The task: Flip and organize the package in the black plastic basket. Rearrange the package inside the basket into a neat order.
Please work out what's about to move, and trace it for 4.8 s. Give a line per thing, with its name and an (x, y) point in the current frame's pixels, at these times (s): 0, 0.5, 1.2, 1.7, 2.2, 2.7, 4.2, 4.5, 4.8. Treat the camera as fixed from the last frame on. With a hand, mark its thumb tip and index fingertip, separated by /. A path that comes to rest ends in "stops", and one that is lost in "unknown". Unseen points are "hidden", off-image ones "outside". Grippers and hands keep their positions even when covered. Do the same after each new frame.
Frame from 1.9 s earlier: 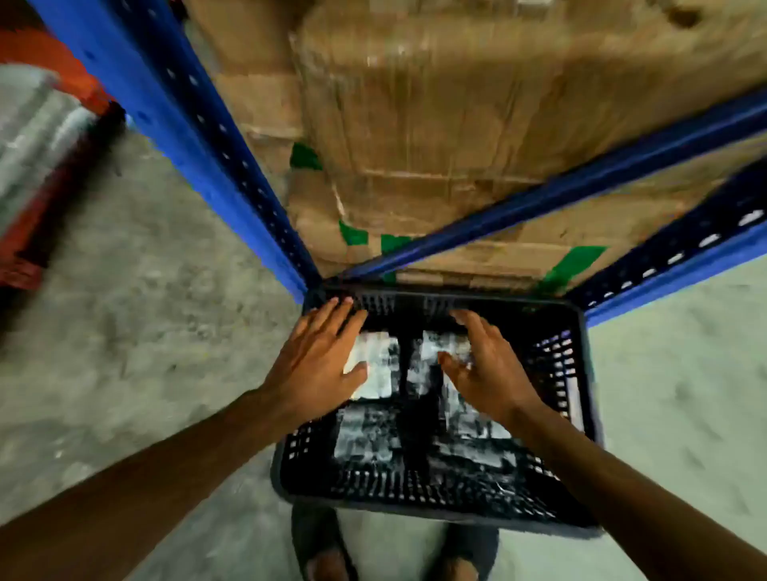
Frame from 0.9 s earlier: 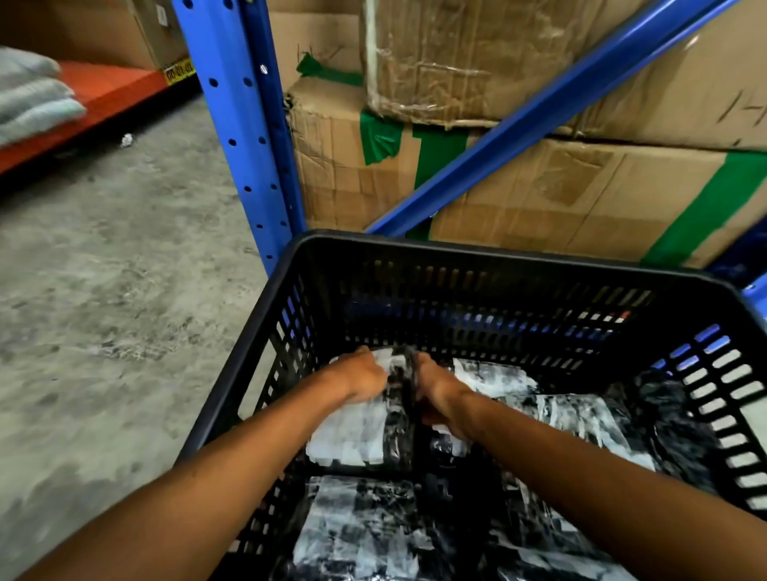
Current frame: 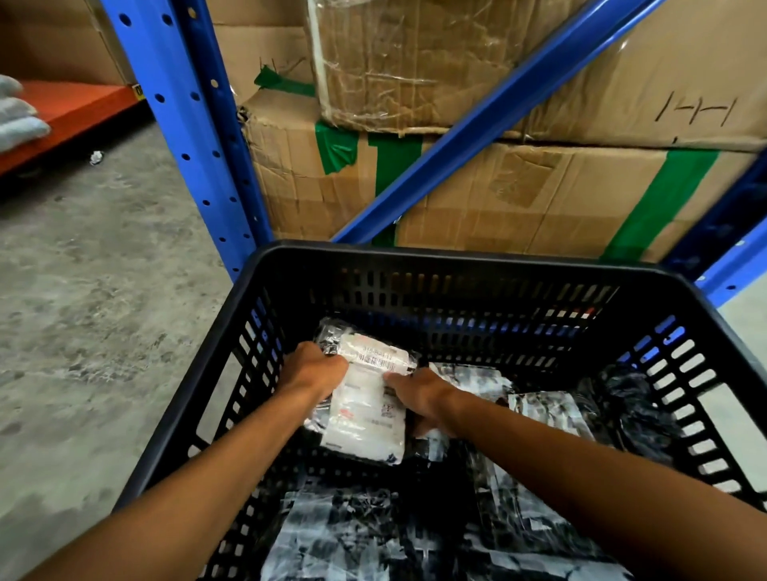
black wrapped package with white label: (362, 395) (351, 415) (344, 471) stops
black wrapped package with white label: (336, 535) (336, 535) (333, 573) (354, 471) (382, 408) (346, 391) (351, 450) stops
black wrapped package with smudged label: (542, 467) (542, 467) (542, 467) (542, 467) (542, 467) (542, 467) (550, 463) (461, 443) (450, 402)
left hand: (336, 371)/(336, 374) (343, 446)/(332, 399) outside/(326, 533) (330, 471)/(346, 404) (380, 359)/(353, 338) (343, 377)/(335, 355) (530, 408)/(507, 419) (480, 423)/(439, 409) (408, 416)/(398, 409)
right hand: (385, 376)/(397, 396) (378, 460)/(382, 411) outside/(366, 543) (399, 470)/(392, 402) (442, 362)/(449, 339) (368, 384)/(383, 368) (544, 390)/(556, 428) (490, 340)/(493, 379) (493, 368)/(503, 357)

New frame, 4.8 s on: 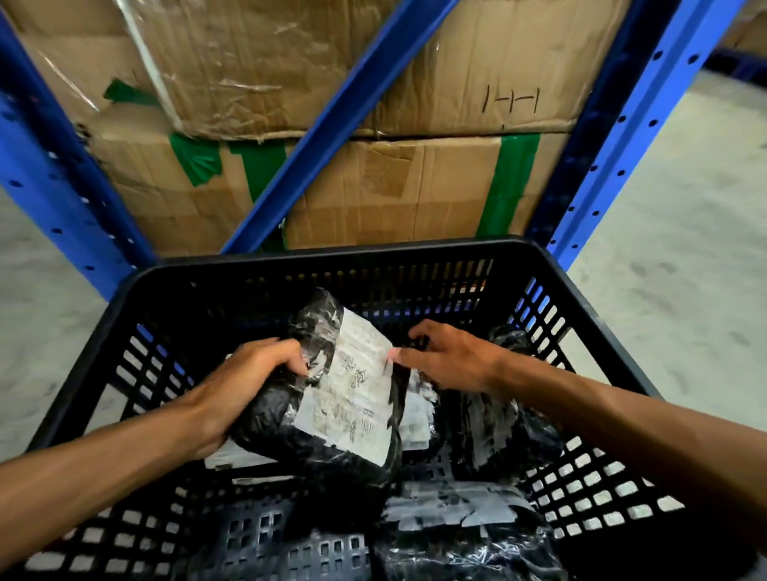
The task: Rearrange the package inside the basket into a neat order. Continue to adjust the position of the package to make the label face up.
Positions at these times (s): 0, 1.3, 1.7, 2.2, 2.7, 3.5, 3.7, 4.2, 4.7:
black wrapped package with smudged label: (330, 389) (251, 374) (253, 383) (244, 382) stops
black wrapped package with white label: (418, 413) (418, 413) (418, 413) (379, 401) (376, 367) (402, 388) (398, 372) (399, 366) (399, 390)
left hand: (298, 411)/(291, 407) (242, 345)/(214, 338) (255, 389)/(221, 340) (380, 368)/(373, 351) (418, 367)/(360, 353) (382, 389)/(356, 363) (390, 369)/(375, 326) (379, 350)/(359, 322) (379, 401)/(374, 392)
right hand: (385, 350)/(403, 339) (260, 398)/(296, 402) (267, 406)/(302, 404) (405, 369)/(414, 387) (416, 310)/(402, 361) (429, 343)/(438, 360) (433, 324)/(435, 307) (428, 321)/(440, 334) (419, 370)/(432, 373)

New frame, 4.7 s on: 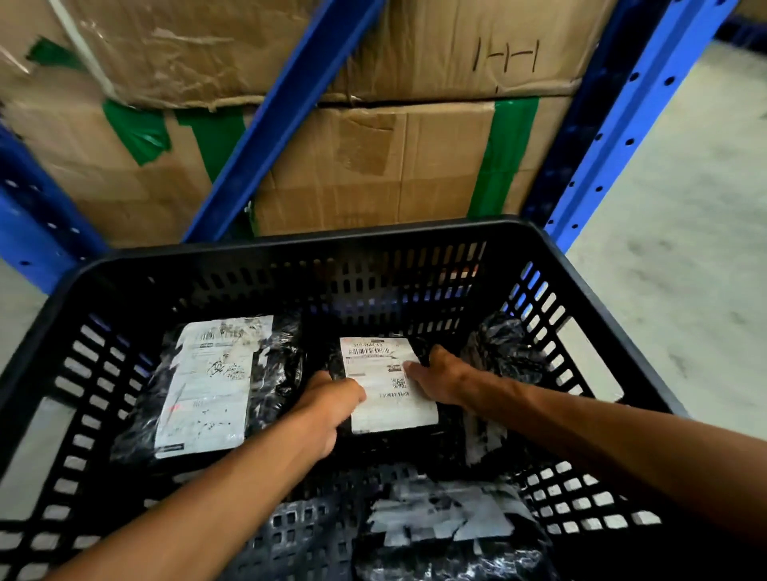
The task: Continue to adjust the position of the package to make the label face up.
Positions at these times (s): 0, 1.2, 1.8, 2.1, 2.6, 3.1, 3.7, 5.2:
black wrapped package with white label: (386, 387) (366, 408) hidden hidden hidden hidden hidden hidden
black wrapped package with large label: (449, 527) (418, 530) (437, 502) (390, 409) (367, 392) (353, 415) stops
black wrapped package with folded label: (503, 383) (503, 383) (503, 383) (503, 383) (503, 383) (503, 442) (492, 439) (407, 390)
left hand: (365, 399)/(358, 389) (405, 437)/(406, 442) (392, 394)/(397, 380) (344, 334)/(325, 358) (363, 388)/(305, 348) (480, 432)/(459, 374) (527, 433)/(460, 333) (378, 343)/(375, 357)
right hand: (407, 363)/(422, 364) (411, 496)/(394, 459) (444, 369)/(440, 368) (422, 375)/(426, 351) (396, 378)/(416, 353) (465, 361)/(473, 336) (435, 317)/(476, 287) (476, 316)/(468, 326)

